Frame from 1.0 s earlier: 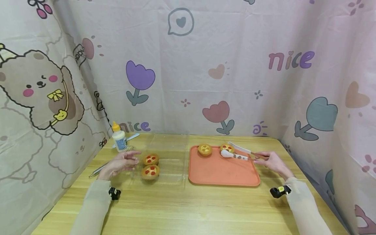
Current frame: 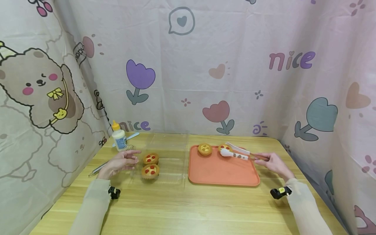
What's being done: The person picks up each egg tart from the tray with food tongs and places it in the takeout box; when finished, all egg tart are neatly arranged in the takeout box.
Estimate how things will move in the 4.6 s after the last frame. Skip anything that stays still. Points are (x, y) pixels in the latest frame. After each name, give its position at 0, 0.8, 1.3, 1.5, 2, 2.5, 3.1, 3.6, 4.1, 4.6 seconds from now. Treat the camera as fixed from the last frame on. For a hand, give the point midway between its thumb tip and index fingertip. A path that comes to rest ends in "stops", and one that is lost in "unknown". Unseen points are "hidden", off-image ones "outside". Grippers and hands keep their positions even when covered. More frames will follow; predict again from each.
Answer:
white-tipped food tongs: (243, 153) (234, 154) (224, 154) (220, 153) (211, 152) (204, 154) (195, 154) (190, 155) (186, 156) (184, 156)
egg tart with red topping: (224, 150) (214, 151) (204, 150) (200, 149) (190, 150) (184, 151) (175, 153) (171, 155) (168, 157) (167, 159)
right hand: (252, 159) (243, 160) (233, 158) (229, 158) (217, 156) (211, 158) (201, 158) (195, 158) (191, 159) (188, 158)

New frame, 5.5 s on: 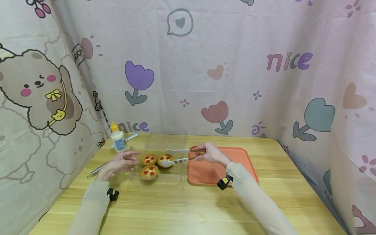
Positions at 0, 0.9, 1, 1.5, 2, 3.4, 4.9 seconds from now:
white-tipped food tongs: (184, 156) (189, 155) (190, 154) (195, 154) (204, 151) (220, 151) (215, 151)
right hand: (189, 156) (194, 157) (195, 156) (201, 156) (211, 154) (228, 155) (223, 154)

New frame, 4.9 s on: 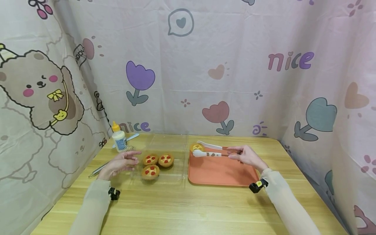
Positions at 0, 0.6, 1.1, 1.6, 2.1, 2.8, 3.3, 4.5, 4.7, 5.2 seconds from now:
white-tipped food tongs: (216, 151) (209, 152) (202, 157) (198, 160) (193, 161) (190, 160) (195, 157) (229, 147) (234, 147) (246, 145)
egg tart with yellow topping: (197, 149) (189, 152) (181, 157) (177, 163) (172, 168) (171, 172) stops
right hand: (224, 154) (217, 155) (211, 159) (205, 162) (200, 160) (196, 159) (202, 157) (234, 154) (241, 154) (252, 155)

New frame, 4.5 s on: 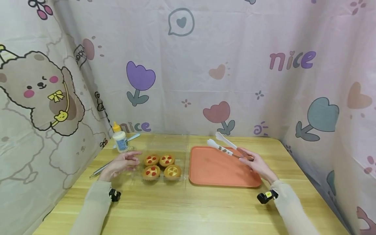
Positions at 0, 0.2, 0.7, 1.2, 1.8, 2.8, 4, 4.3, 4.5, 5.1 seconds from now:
white-tipped food tongs: (230, 148) (235, 147) (247, 146) (256, 150) (260, 151) (260, 154) (263, 156) stops
left hand: (133, 159) (133, 159) (134, 159) (134, 159) (134, 159) (134, 159) (135, 156) (137, 151) (138, 150) (138, 146)
right hand: (235, 154) (242, 155) (253, 156) (262, 159) (266, 159) (265, 166) (248, 162) (231, 160) (221, 158) (189, 153)

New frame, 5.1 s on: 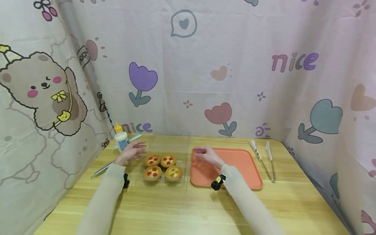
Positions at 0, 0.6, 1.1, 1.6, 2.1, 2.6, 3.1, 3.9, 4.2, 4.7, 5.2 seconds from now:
left hand: (139, 146) (142, 145) (141, 143) (140, 141) (139, 139) (135, 139) (135, 137) (135, 154) (135, 160) (133, 166) (131, 171)
right hand: (190, 154) (185, 149) (186, 146) (186, 146) (185, 149) (185, 148) (186, 146) (186, 152) (187, 158) (185, 164) (186, 170)

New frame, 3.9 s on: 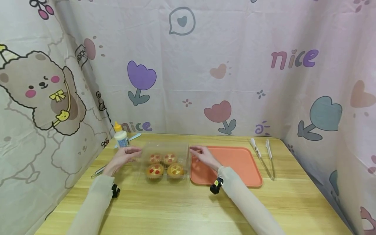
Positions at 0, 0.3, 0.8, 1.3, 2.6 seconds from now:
left hand: (135, 153) (135, 158) (133, 165) (131, 170) (131, 173)
right hand: (186, 150) (186, 157) (185, 163) (185, 169) (183, 174)

